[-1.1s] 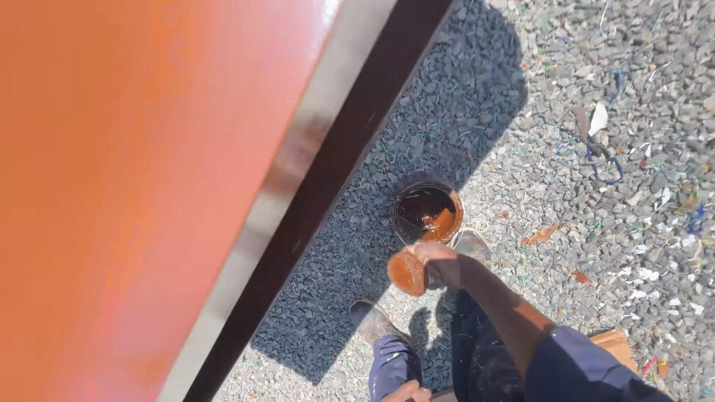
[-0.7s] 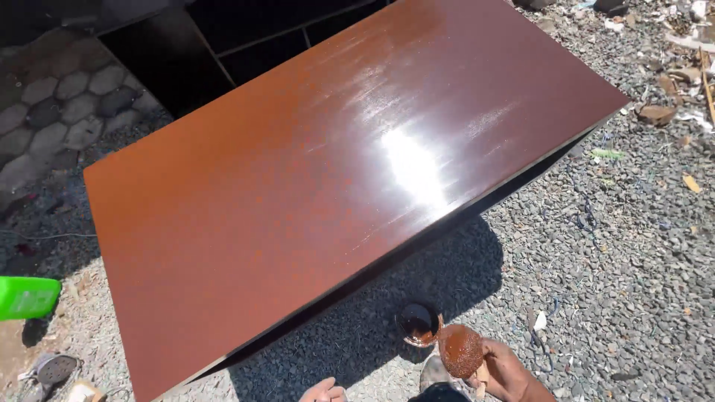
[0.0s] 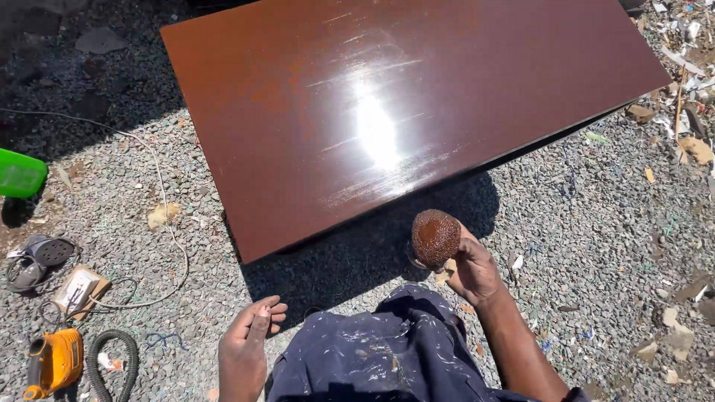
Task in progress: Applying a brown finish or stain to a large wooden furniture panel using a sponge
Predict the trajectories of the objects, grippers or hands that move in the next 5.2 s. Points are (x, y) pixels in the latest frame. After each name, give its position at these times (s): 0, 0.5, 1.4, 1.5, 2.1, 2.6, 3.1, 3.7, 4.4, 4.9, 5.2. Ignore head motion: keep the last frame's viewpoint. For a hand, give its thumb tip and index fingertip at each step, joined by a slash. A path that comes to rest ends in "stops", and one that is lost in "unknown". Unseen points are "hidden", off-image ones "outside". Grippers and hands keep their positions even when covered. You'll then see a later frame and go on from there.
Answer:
round brown-stained sponge: (436, 239) (380, 177) (247, 219) (222, 225) (462, 137) (515, 107) (246, 204) (357, 163) (479, 100) (170, 233) (232, 177)
left hand: (263, 308)/(280, 299) (275, 227)/(292, 226) (116, 237)/(144, 232) (116, 233)/(145, 228) (269, 204)/(282, 210) (257, 213)/(262, 214) (129, 192)/(153, 195) (253, 199)/(253, 208) (277, 110)/(288, 123) (108, 153)/(131, 158) (112, 155)/(140, 161)
right hand: (456, 243)/(432, 216) (378, 177)/(385, 170) (253, 219)/(260, 209) (230, 229)/(237, 216) (466, 162)/(466, 136) (523, 101)/(527, 104) (242, 204)/(251, 212) (362, 187)/(360, 165) (483, 94)/(494, 97) (179, 220)/(186, 215) (229, 193)/(227, 182)

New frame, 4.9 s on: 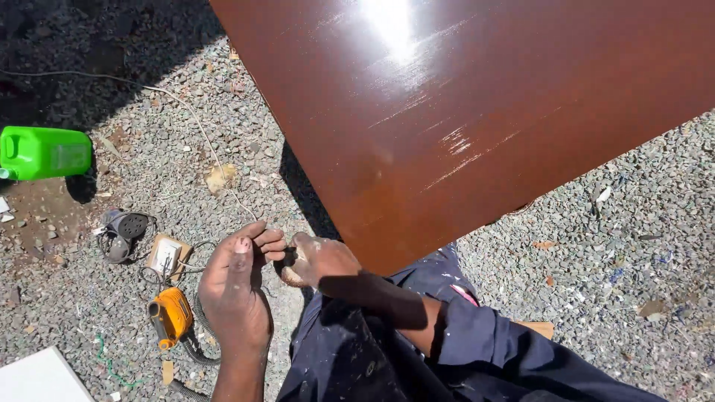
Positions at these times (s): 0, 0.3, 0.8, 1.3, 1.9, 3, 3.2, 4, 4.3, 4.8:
round brown-stained sponge: (293, 268) (342, 191) (635, 27) (604, 18) (259, 282) outside outside outside outside outside
left hand: (247, 244)/(259, 227) (250, 243)/(268, 227) (409, 171)/(394, 179) (409, 135)/(411, 138) (201, 349)/(220, 323) (561, 364)/(563, 340) (607, 345)/(604, 327) outside outside outside
right hand: (299, 254)/(298, 239) (343, 212)/(337, 199) (638, 44)/(659, 21) (613, 8)/(641, 13) (269, 284)/(274, 258) outside/(714, 355) outside outside outside outside

